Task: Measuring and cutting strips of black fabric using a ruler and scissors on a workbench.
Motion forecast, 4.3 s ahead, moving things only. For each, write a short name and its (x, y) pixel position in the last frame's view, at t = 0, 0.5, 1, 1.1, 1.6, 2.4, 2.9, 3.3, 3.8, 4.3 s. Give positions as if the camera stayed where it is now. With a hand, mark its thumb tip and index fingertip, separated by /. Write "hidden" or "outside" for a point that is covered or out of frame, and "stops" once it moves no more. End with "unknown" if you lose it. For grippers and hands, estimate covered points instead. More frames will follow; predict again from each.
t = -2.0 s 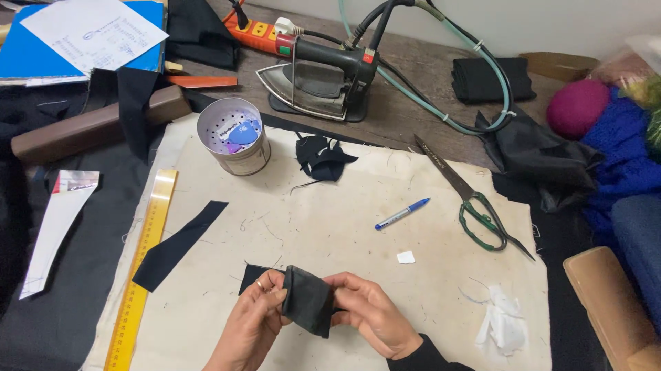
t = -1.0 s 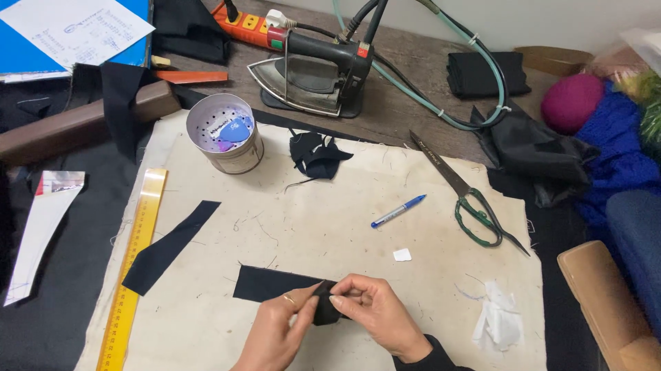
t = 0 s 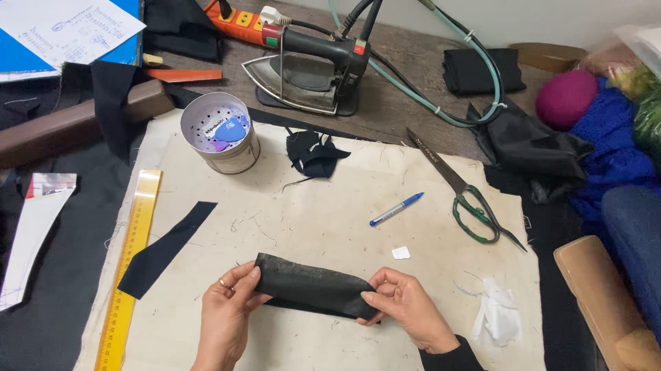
dark grey fabric piece with a curved end: (313, 288) (314, 268) (303, 266) (298, 266) (280, 266) (319, 261) stops
long black fabric strip: (294, 307) (294, 307) (294, 307) (294, 307) (294, 307) (294, 307) (294, 307) (308, 290) stops
left hand: (256, 272)/(258, 266) (266, 262)/(266, 249) (259, 264)/(258, 242) (251, 262)/(253, 243) (234, 258)/(233, 243) (272, 257)/(276, 246) (258, 255)/(271, 247) (231, 267)/(228, 263) (260, 261)/(255, 245) (274, 253)/(272, 251)
right hand: (361, 293)/(371, 294) (367, 268)/(372, 271) (357, 277)/(347, 272) (348, 280)/(341, 274) (328, 270)/(336, 272) (366, 268)/(374, 271) (372, 265)/(371, 270) (372, 299)/(382, 297) (372, 281)/(369, 274) (371, 274)/(370, 274)

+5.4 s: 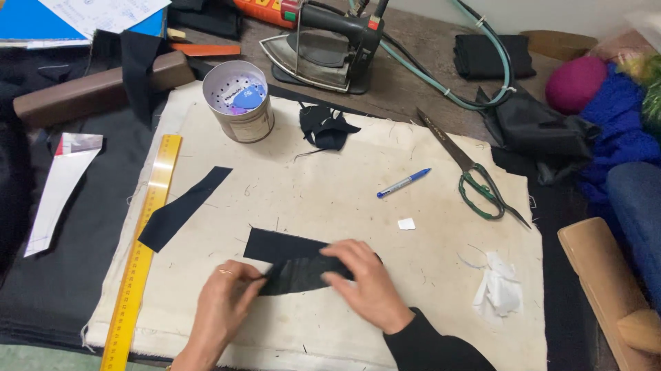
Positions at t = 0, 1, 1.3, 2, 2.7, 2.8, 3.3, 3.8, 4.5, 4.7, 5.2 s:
dark grey fabric piece with a curved end: (302, 275) (317, 284) (314, 283) (299, 285) (297, 285) (297, 285) (297, 285) (304, 278) (299, 274) stops
long black fabric strip: (305, 249) (305, 249) (305, 249) (305, 249) (319, 253) (319, 253) (321, 227) stops
green-handled scissors: (467, 165) (467, 165) (467, 165) (467, 165) (467, 165) (467, 165) (467, 165) (467, 165) (467, 164) (467, 163) (481, 170)
yellow ruler: (144, 247) (144, 247) (144, 247) (144, 247) (144, 247) (144, 247) (144, 247) (144, 247) (144, 247) (144, 247) (154, 236)
left hand: (262, 281)/(258, 280) (285, 276)/(283, 278) (274, 274)/(271, 272) (256, 281)/(250, 268) (261, 241)/(250, 234) (260, 240)/(251, 242) (258, 215)/(251, 209) (258, 272)/(253, 273) (254, 265)/(249, 258) (251, 266)/(247, 265) (159, 255)/(137, 245)
right hand: (325, 274)/(322, 254) (362, 288)/(376, 299) (362, 291)/(369, 305) (396, 264)/(397, 272) (375, 259)/(386, 260) (375, 259)/(384, 265) (386, 226)/(390, 220) (352, 274)/(362, 277) (486, 202)/(486, 183) (481, 201)/(483, 183) (469, 213)/(483, 186)

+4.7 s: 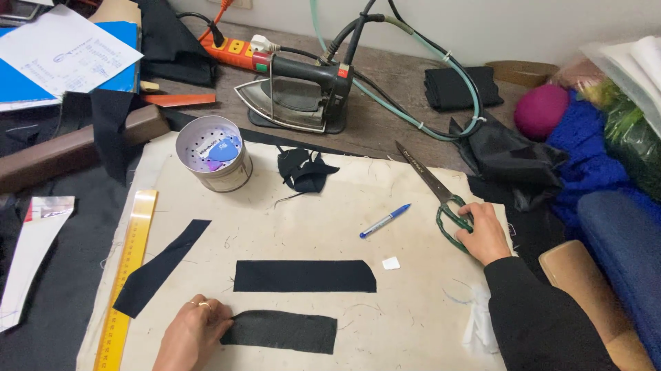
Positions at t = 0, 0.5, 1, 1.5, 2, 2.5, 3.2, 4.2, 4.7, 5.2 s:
long black fabric strip: (305, 276) (305, 276) (305, 276) (305, 276) (305, 276) (305, 276) (305, 276) (305, 276) (305, 276) (323, 281)
green-handled scissors: (445, 196) (456, 212) (414, 282) outside (368, 363) (404, 363) outside outside outside (389, 370)
yellow ruler: (122, 301) (127, 294) (85, 316) outside (202, 365) (183, 274) (179, 281) (151, 274) (135, 270) (157, 280)
left hand: (231, 323)/(226, 322) (134, 317)/(109, 307) (90, 358)/(87, 363) (117, 370)/outside (210, 359)/(184, 346) (190, 265)/(179, 264) (189, 271)/(181, 270) unknown
right hand: (462, 233)/(462, 215) (448, 255)/(460, 226) (398, 302)/(404, 298) outside/(307, 367) outside/(379, 364) (391, 367)/outside outside outside outside outside

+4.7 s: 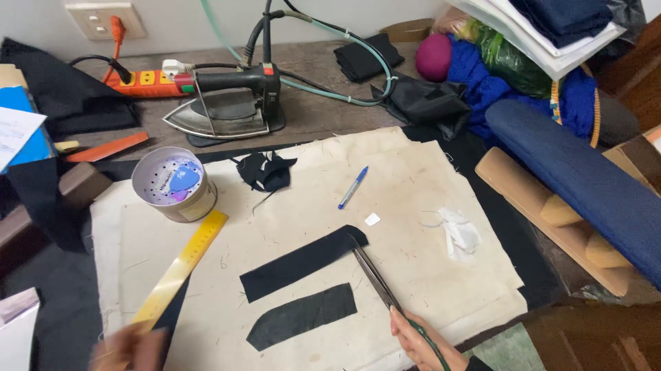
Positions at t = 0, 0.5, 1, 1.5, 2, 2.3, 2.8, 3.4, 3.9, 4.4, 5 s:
long black fabric strip: (304, 263) (323, 258) (356, 252) (368, 258) (369, 262) (368, 264) (367, 267) stops
green-handled scissors: (395, 306) (401, 304) (419, 284) (433, 269) (429, 269) stops
yellow ruler: (145, 319) (181, 312) stops
left hand: (189, 327)/(180, 318) (349, 235)/(336, 236) (382, 235)/(364, 244) (397, 240)/(377, 254) (398, 247)/(380, 261) (399, 249)/(384, 261) (385, 246)/(378, 259) (384, 247)/(375, 259) stops
right hand: (392, 307)/(396, 334) (412, 313)/(417, 322) (432, 301)/(438, 299) (452, 291)/(446, 288) (446, 287)/(445, 289) (448, 286)/(448, 289) (448, 287)/(447, 290) (445, 286)/(445, 290) (442, 286)/(444, 290) (442, 286)/(444, 291) (438, 281)/(442, 292)

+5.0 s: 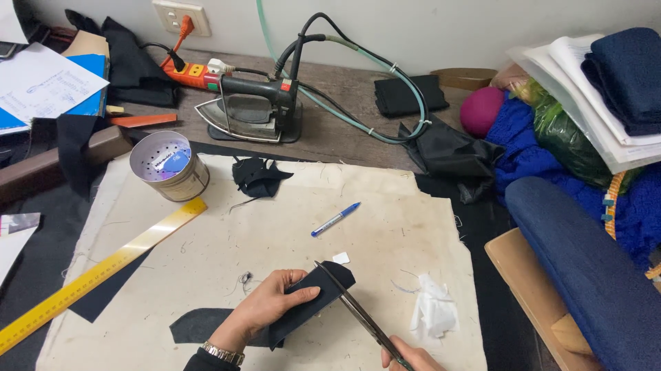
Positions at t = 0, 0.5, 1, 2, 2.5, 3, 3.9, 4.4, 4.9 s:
long black fabric strip: (307, 303) (307, 303) (309, 302) (286, 304) (225, 316) (177, 309) (131, 298) (143, 292) (142, 289)
green-handled scissors: (379, 334) (379, 334) (380, 332) hidden hidden (277, 319) (237, 319) (244, 320) (238, 320)
left hand: (320, 289)/(310, 299) (320, 290)/(309, 299) (320, 291)/(311, 300) (275, 316)/(275, 307) (165, 326)/(174, 313) (90, 320)/(106, 314) (35, 307)/(42, 283) (44, 293)/(54, 283) (41, 288)/(62, 277)

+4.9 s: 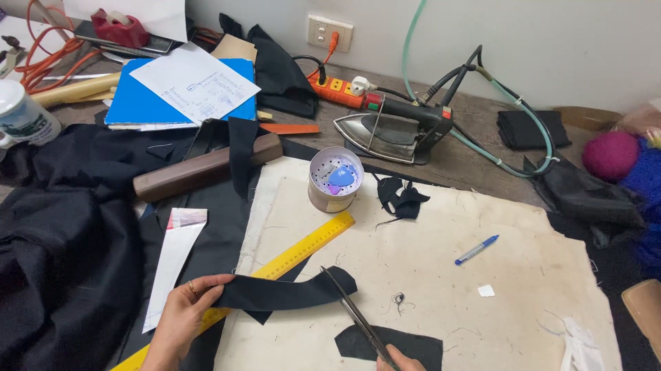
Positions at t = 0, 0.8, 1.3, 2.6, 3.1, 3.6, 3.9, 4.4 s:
long black fabric strip: (284, 295) (288, 291) (312, 301) (319, 298) stops
green-handled scissors: (372, 337) (377, 333) (395, 325) (400, 327) (423, 315) (445, 303) (457, 297) (455, 297)
left hand: (221, 286)/(234, 277) (219, 286)/(235, 276) (247, 308)/(263, 304) (257, 305)/(270, 301) (261, 326)/(272, 322) (141, 280)/(147, 271) (103, 264)/(87, 255) (40, 226)/(25, 229)
right hand: (373, 356)/(374, 362) (379, 350)/(384, 361) (398, 345)/(404, 339) (402, 346)/(407, 338) unknown

